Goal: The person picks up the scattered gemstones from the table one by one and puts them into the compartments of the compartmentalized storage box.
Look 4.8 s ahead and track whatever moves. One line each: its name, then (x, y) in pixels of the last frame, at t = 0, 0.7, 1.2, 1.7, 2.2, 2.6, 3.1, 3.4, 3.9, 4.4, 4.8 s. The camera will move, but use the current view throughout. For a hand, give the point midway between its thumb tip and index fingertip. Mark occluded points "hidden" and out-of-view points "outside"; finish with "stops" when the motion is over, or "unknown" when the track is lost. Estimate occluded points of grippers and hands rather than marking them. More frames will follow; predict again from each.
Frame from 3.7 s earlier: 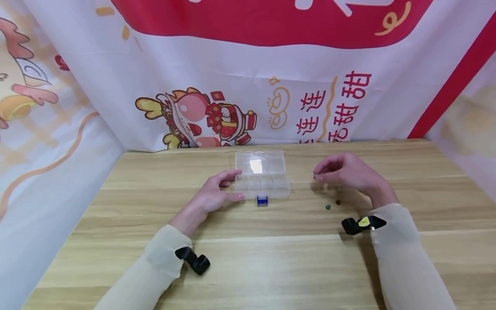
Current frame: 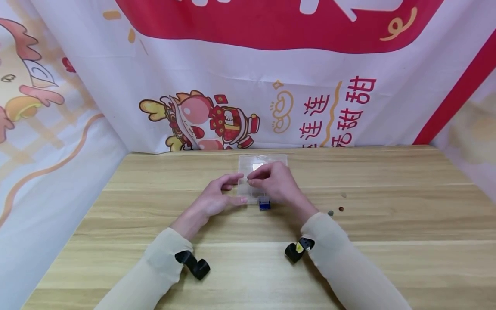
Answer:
right hand: (246, 179) (244, 183) (245, 184) (245, 185) (244, 185) (244, 185) (245, 183) (246, 181) (287, 172) (329, 185) (336, 194)

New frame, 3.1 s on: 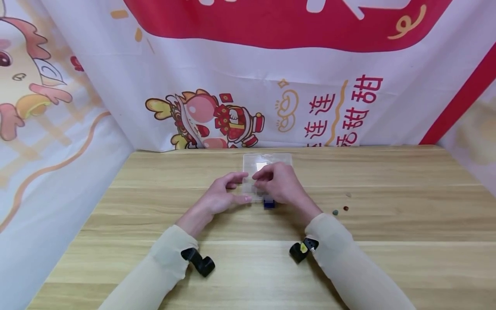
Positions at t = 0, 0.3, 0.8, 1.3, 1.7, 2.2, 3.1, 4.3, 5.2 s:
pale yellowish gemstone: (348, 195) (348, 195) (348, 195) (348, 195) (348, 195) (348, 195) (347, 193) (327, 186) (304, 187)
right hand: (250, 181) (251, 179) (292, 171) (335, 184) (341, 193) (341, 194) (339, 193) (323, 186) (302, 187)

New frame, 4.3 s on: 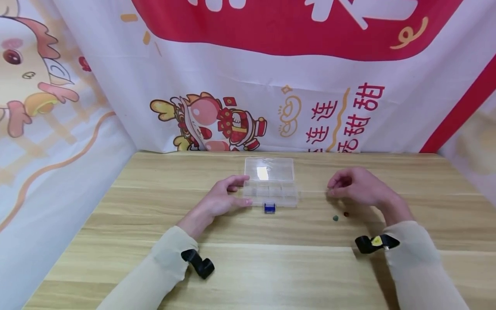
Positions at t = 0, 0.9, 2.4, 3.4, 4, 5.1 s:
pale yellowish gemstone: (328, 191) (306, 192) (292, 195) stops
right hand: (324, 191) (303, 191) (290, 194) (289, 195) (289, 195) (313, 197)

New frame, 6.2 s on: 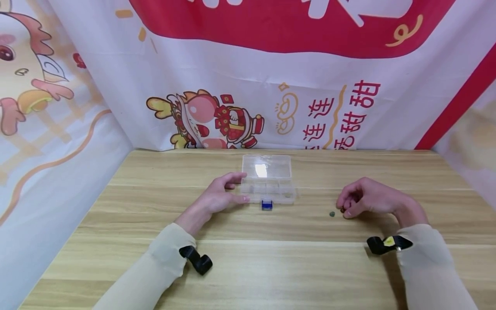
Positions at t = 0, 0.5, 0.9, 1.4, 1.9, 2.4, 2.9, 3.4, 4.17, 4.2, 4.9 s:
dark red gemstone: (343, 210) (338, 204) (322, 192) (311, 185) (301, 184) (289, 186) (284, 188) (281, 190) stops
right hand: (338, 210) (332, 205) (318, 194) (307, 185) (297, 184) (285, 186) (280, 188) (278, 191) stops

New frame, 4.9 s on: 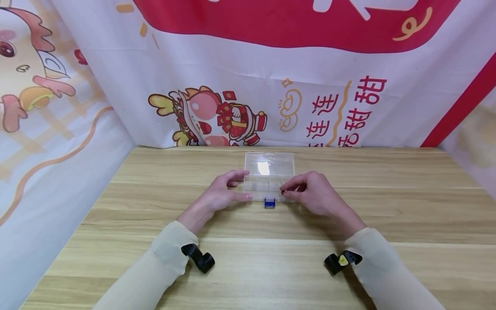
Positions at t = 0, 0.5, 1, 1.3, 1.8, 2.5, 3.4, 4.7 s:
green gemstone: (336, 212) (336, 212) (336, 212) (336, 212) (336, 212) (336, 212) (333, 208) (285, 187)

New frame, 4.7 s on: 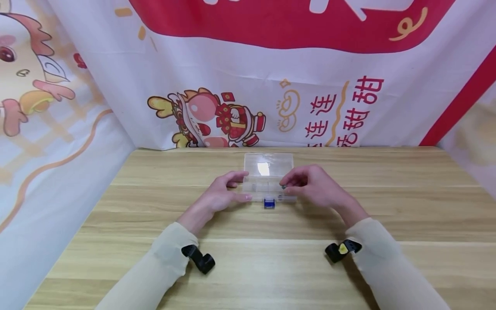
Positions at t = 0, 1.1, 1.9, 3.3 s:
green gemstone: (284, 187) (268, 186) (266, 190) (266, 192)
right hand: (280, 188) (264, 186) (263, 189) (262, 190)

